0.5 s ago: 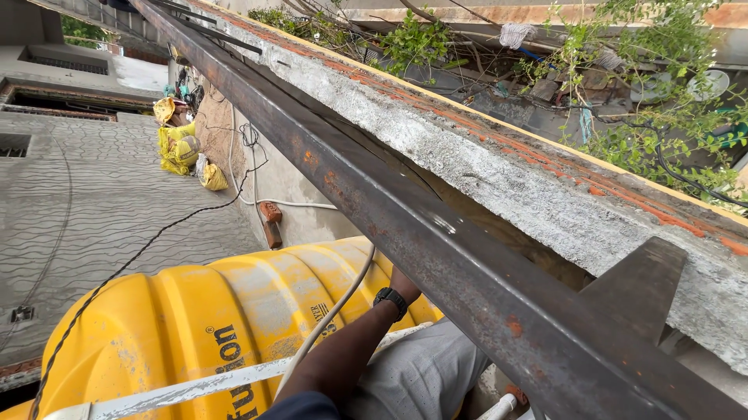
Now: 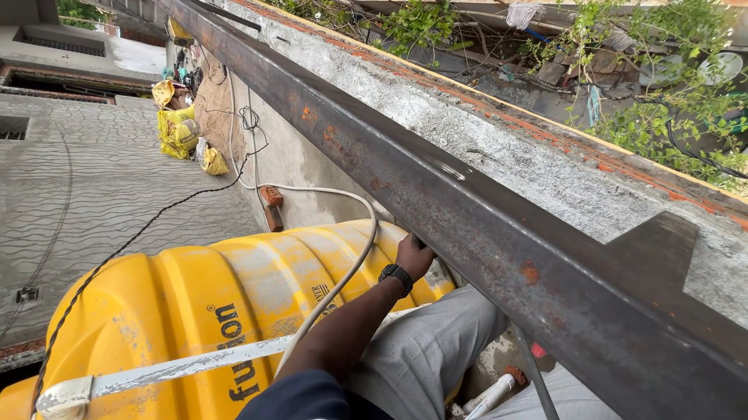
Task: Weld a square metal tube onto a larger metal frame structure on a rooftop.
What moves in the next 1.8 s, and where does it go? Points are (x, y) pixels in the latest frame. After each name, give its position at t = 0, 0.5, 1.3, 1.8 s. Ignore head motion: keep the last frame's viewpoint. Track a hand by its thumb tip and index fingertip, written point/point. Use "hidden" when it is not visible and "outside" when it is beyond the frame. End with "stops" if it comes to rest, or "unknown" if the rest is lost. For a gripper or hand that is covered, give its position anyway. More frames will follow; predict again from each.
long square steel tube frame: hidden (441, 246) (429, 136) (410, 90)
left hand: (435, 244)/(433, 239) (388, 248)/(385, 245) (371, 299)/(369, 296) (388, 313)/(384, 307)

